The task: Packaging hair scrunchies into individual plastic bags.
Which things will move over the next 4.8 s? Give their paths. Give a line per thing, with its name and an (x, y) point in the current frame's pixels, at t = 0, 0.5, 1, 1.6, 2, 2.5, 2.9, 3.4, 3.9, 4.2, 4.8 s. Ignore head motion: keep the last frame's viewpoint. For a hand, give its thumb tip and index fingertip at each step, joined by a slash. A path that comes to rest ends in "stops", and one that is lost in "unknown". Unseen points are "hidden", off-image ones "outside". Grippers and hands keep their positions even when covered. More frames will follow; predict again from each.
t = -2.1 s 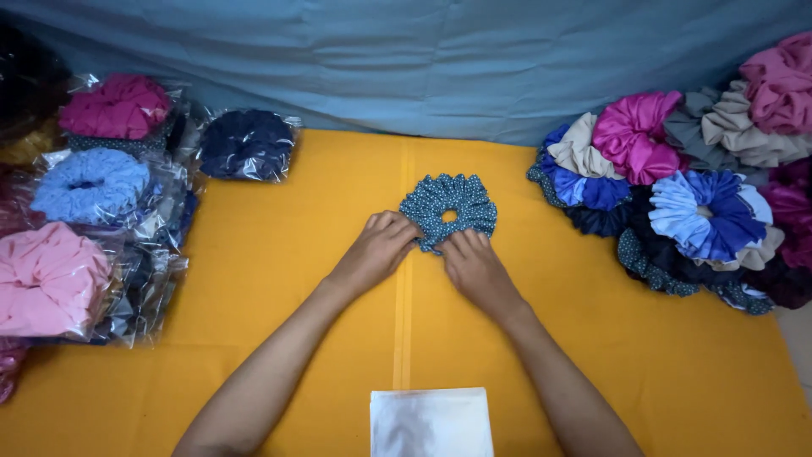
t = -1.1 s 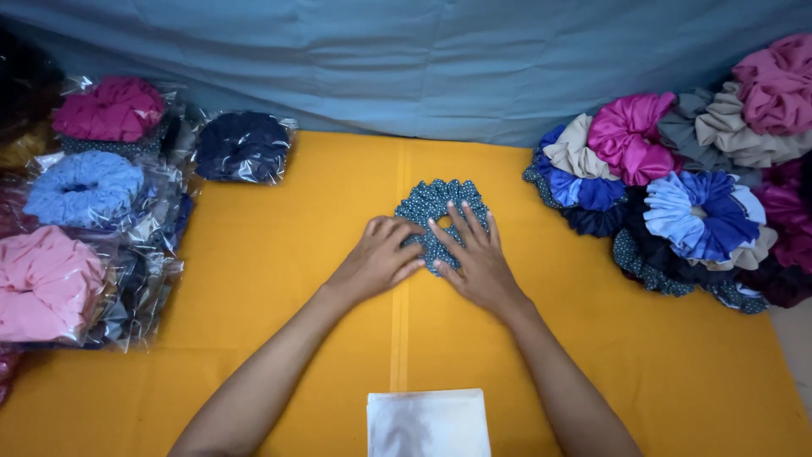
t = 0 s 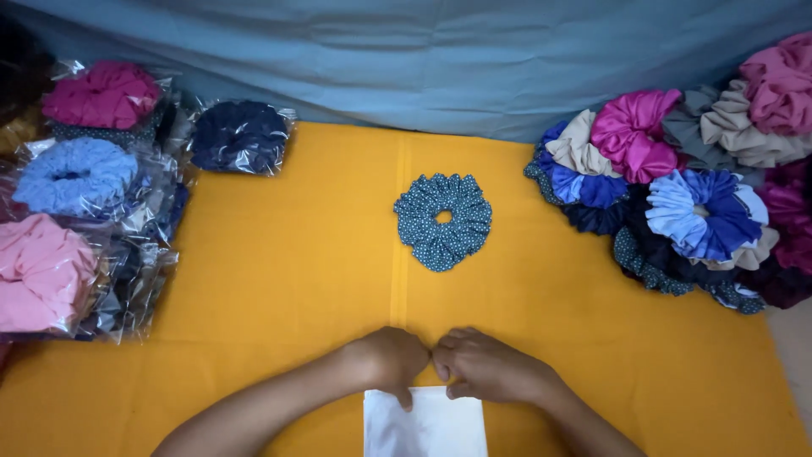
teal polka-dot scrunchie: (443, 221) (443, 221) (443, 221) (445, 220) (483, 229) (518, 254) (525, 271) (486, 272) (425, 302) (411, 314) (399, 332)
clear plastic bag: (424, 424) (424, 426) (432, 391) (415, 297) (417, 263) (424, 245) (422, 234) (421, 233) (416, 223) (418, 227) (423, 230)
left hand: (405, 404)/(402, 374) (401, 373)/(398, 379) (400, 337)/(402, 345) (372, 247)/(381, 237) (386, 219)/(394, 224) (403, 203)/(415, 203) (417, 240)/(420, 237) (418, 257)/(413, 252) (402, 267)/(426, 249) (409, 262)/(437, 247) (416, 263)/(436, 243)
right hand: (454, 395)/(450, 380) (452, 381)/(455, 381) (456, 241)/(421, 241) (447, 208)/(418, 208) (492, 218)/(467, 203) (535, 252)/(517, 229) (539, 270)/(524, 243) (505, 273)/(491, 242) (432, 295)/(407, 291) (423, 321)/(390, 312) (406, 342)/(388, 334)

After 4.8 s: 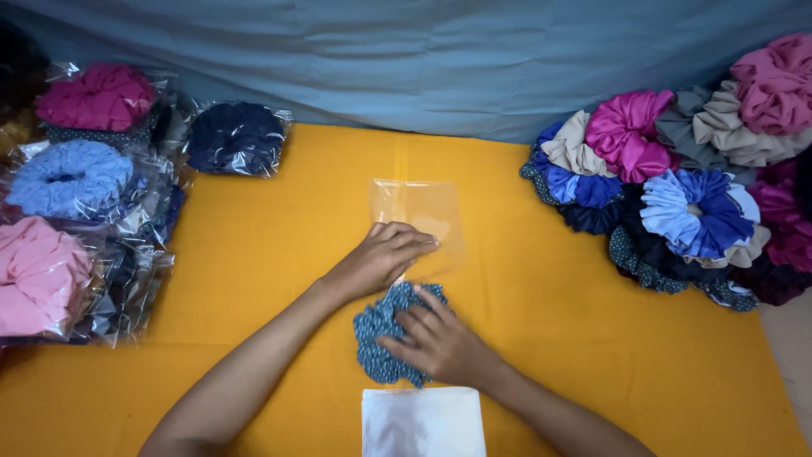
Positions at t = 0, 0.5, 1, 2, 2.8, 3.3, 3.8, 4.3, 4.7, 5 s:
teal polka-dot scrunchie: (393, 331) (413, 346) (417, 290) (420, 293) (427, 263) (437, 256) (441, 229) (436, 226) (435, 224) (432, 220)
clear plastic bag: (419, 231) (421, 231) (421, 225) (418, 217) (436, 206) (437, 210) (434, 208) stops
left hand: (412, 263)/(432, 243) (409, 267)/(434, 251) (405, 258)/(413, 257) (412, 262)/(441, 251) (397, 239)/(393, 233) (403, 241)/(395, 223) (404, 244)/(398, 222) (397, 241)/(398, 220) (396, 280)/(402, 269) (395, 285)/(403, 270)
right hand: (401, 341)/(383, 333) (421, 356)/(410, 340) (431, 281)/(414, 265) (434, 267)/(435, 259) (444, 237)/(455, 220) (411, 319)/(409, 265) (414, 259)/(419, 224) (435, 257)/(424, 220) (432, 254)/(419, 219) (419, 253)/(415, 214)

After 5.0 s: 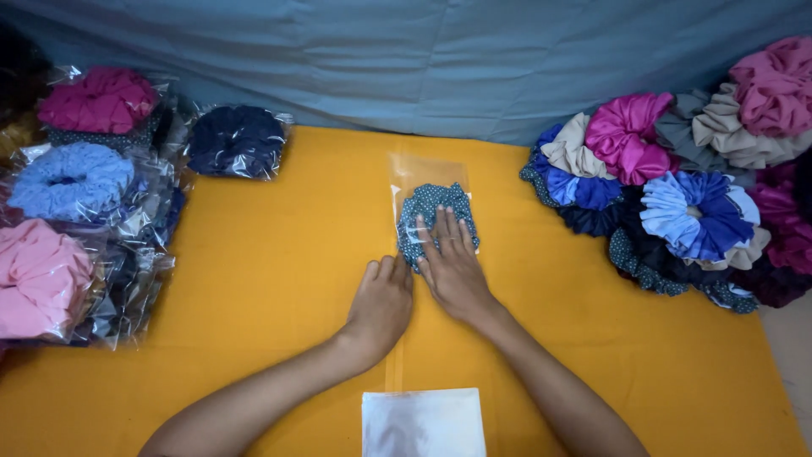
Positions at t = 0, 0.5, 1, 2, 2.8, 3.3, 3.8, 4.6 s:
teal polka-dot scrunchie: (435, 225) (424, 199) (429, 206) (428, 202) (433, 215) (433, 214) (431, 214) (445, 214)
clear plastic bag: (433, 212) (426, 213) (429, 217) (428, 218) (433, 226) (434, 227) (432, 225) (446, 225)
left hand: (399, 289)/(406, 274) (398, 288)/(406, 263) (399, 294)/(410, 268) (400, 297)/(409, 272) (403, 307)/(404, 291) (403, 311)/(404, 289) (407, 307)/(412, 295) (447, 218)/(464, 204)
right hand: (422, 257)/(418, 218) (410, 229)/(405, 191) (408, 236)/(397, 206) (400, 218)/(397, 188) (406, 267)/(405, 230) (412, 264)/(407, 226) (411, 262)/(407, 231) (419, 264)/(424, 237)

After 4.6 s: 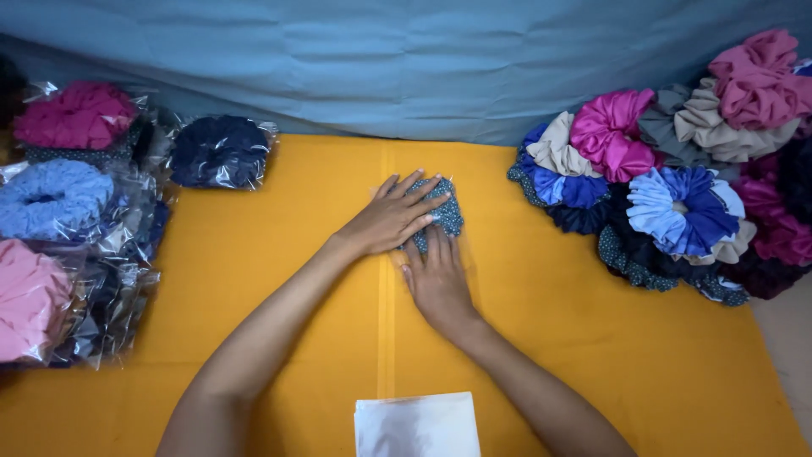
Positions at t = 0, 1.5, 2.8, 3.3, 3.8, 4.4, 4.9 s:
left hand: (428, 218)/(445, 203) (434, 243)/(452, 215) (420, 262)/(433, 247) (391, 266)/(401, 265) (388, 275)/(383, 272) (381, 269)/(376, 259) (385, 252)/(375, 254)
right hand: (404, 265)/(407, 238) (471, 244)/(477, 227) (464, 269)/(456, 265) (469, 259)/(466, 254) (470, 259)/(467, 256) (469, 251)/(471, 243) (467, 245)/(471, 243)

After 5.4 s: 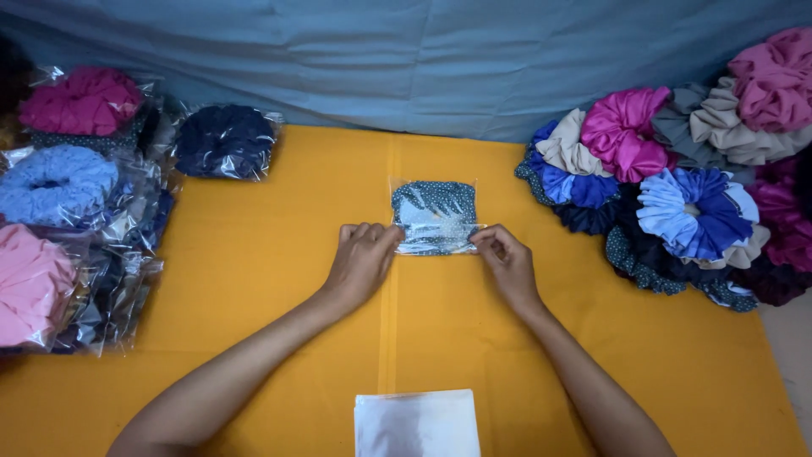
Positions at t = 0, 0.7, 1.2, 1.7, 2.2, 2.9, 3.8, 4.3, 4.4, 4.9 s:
teal polka-dot scrunchie: (434, 217) (433, 212) (435, 217) (428, 235) stops
clear plastic bag: (434, 217) (433, 212) (435, 217) (428, 236) stops
left hand: (394, 246)/(397, 245) (398, 245)/(402, 231) (399, 196)/(391, 197) (391, 206)/(382, 192) (411, 213)/(405, 194) (433, 233)/(425, 198) stops
right hand: (475, 245)/(472, 242) (475, 248)/(467, 225) (476, 201)/(474, 197) (467, 206)/(463, 216) (464, 207)/(462, 216) (465, 207)/(466, 211) (455, 215)/(457, 190) (441, 244)/(444, 205) stops

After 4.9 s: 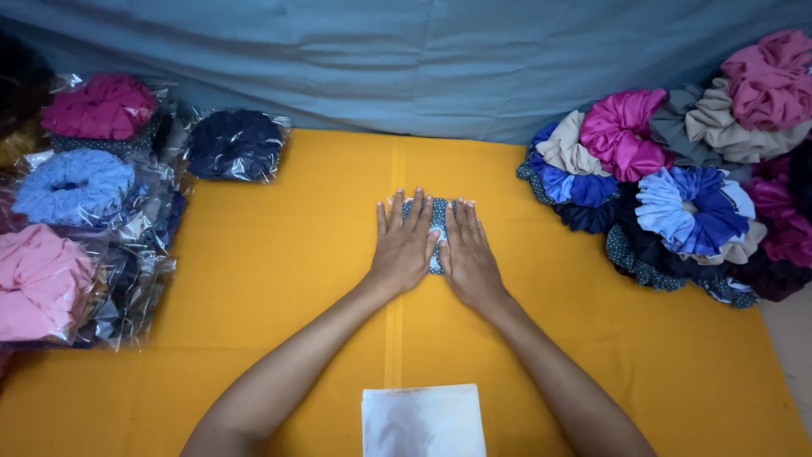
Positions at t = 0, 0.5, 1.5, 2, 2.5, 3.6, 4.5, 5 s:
teal polka-dot scrunchie: (438, 235) (436, 234) (439, 239) (436, 239) (413, 229) (222, 132) stops
clear plastic bag: (438, 235) (436, 234) (439, 240) (436, 240) (413, 231) (222, 132) stops
left hand: (436, 232)/(430, 200) (434, 234)/(425, 219) (432, 237)/(411, 219) (397, 211)/(397, 198) (374, 201)/(374, 192) (200, 144)/(188, 118) (226, 149)/(210, 114) (226, 148)/(219, 113)
right hand: (444, 243)/(449, 207) (445, 241)/(451, 206) (461, 244)/(452, 209) (461, 245)/(468, 207) (439, 229)/(446, 193) (254, 134)/(268, 104) (244, 126)/(276, 104) (242, 119)/(276, 109)

